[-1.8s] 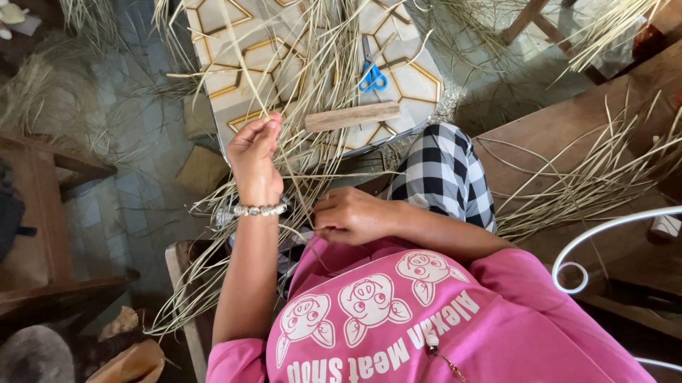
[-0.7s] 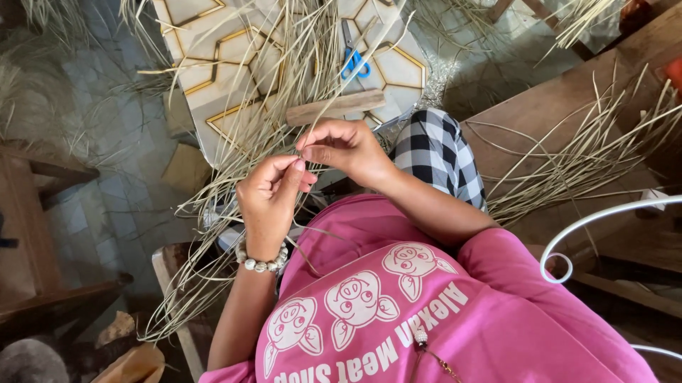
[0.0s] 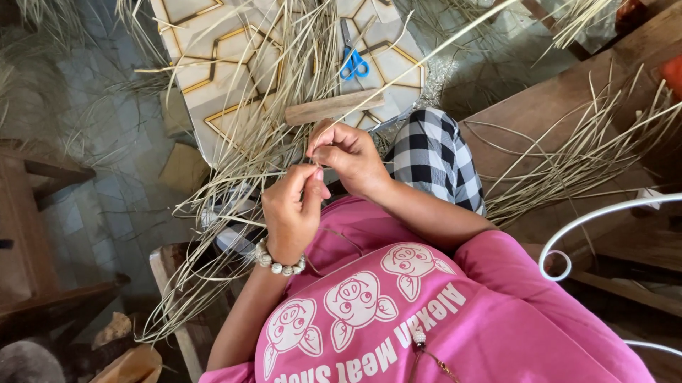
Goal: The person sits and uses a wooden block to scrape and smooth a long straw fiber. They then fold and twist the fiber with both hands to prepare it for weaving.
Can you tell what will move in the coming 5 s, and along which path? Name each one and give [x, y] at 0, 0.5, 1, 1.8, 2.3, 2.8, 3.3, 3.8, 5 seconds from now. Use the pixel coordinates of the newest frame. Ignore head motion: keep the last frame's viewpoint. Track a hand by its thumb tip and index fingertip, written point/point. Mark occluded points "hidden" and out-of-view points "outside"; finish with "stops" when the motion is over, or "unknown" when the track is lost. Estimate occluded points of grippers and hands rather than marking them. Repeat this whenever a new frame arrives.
long pale straw fiber: [313, 149] [324, 143] [315, 141] [318, 150] [317, 151] [313, 154] [306, 159] [304, 159] [299, 163]
left hand: [316, 170]/[324, 175] [328, 179]/[334, 180] [308, 165]/[317, 163] [306, 165]/[311, 161] [311, 162]/[312, 161] [305, 166]/[307, 164] [300, 173]/[302, 168] stops
right hand: [311, 152]/[313, 150] [319, 141]/[316, 141] [314, 145]/[316, 143] [315, 155]/[317, 153] [313, 159]/[318, 157] [310, 162]/[314, 161] [304, 165]/[307, 160] [305, 164]/[310, 159] [304, 176]/[312, 181]

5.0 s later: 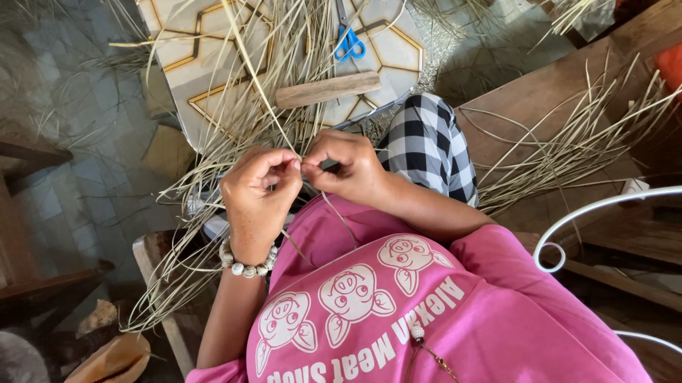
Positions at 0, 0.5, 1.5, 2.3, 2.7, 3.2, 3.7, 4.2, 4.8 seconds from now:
long pale straw fiber: [294, 152] [292, 152] [291, 154] [298, 155] [303, 158] [314, 146] [326, 150] [324, 157] [333, 144]
left hand: [292, 163]/[293, 157] [292, 164]/[293, 156] [290, 166]/[292, 159] [294, 168]/[295, 165] [302, 175]/[304, 172] [308, 170]/[306, 165] [310, 163]/[309, 159] [309, 173]/[307, 174] [312, 167]/[311, 165]
right hand: [299, 167]/[307, 172] [300, 172]/[309, 176] [300, 165]/[307, 175] [300, 164]/[300, 161] [304, 171]/[303, 168] [310, 159]/[307, 155] [314, 160]/[314, 158] [314, 166]/[318, 162] [374, 93]/[372, 100]

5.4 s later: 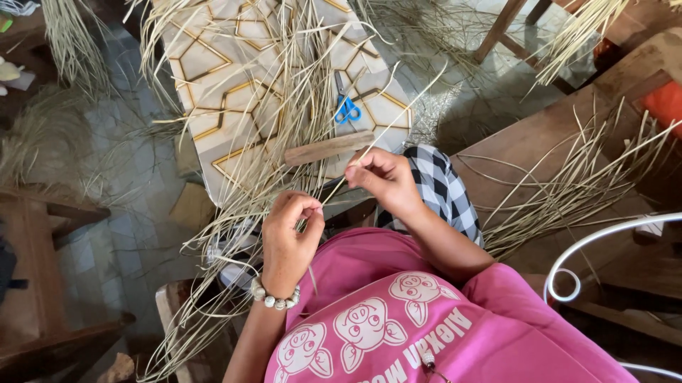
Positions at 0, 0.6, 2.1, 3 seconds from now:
left hand: [319, 208]/[320, 210] [340, 201]/[340, 201] [333, 209]/[334, 206] [331, 189]/[333, 189]
right hand: [346, 175]/[348, 177] [338, 195]/[347, 195] [345, 187]/[347, 186] [343, 184]/[342, 179]

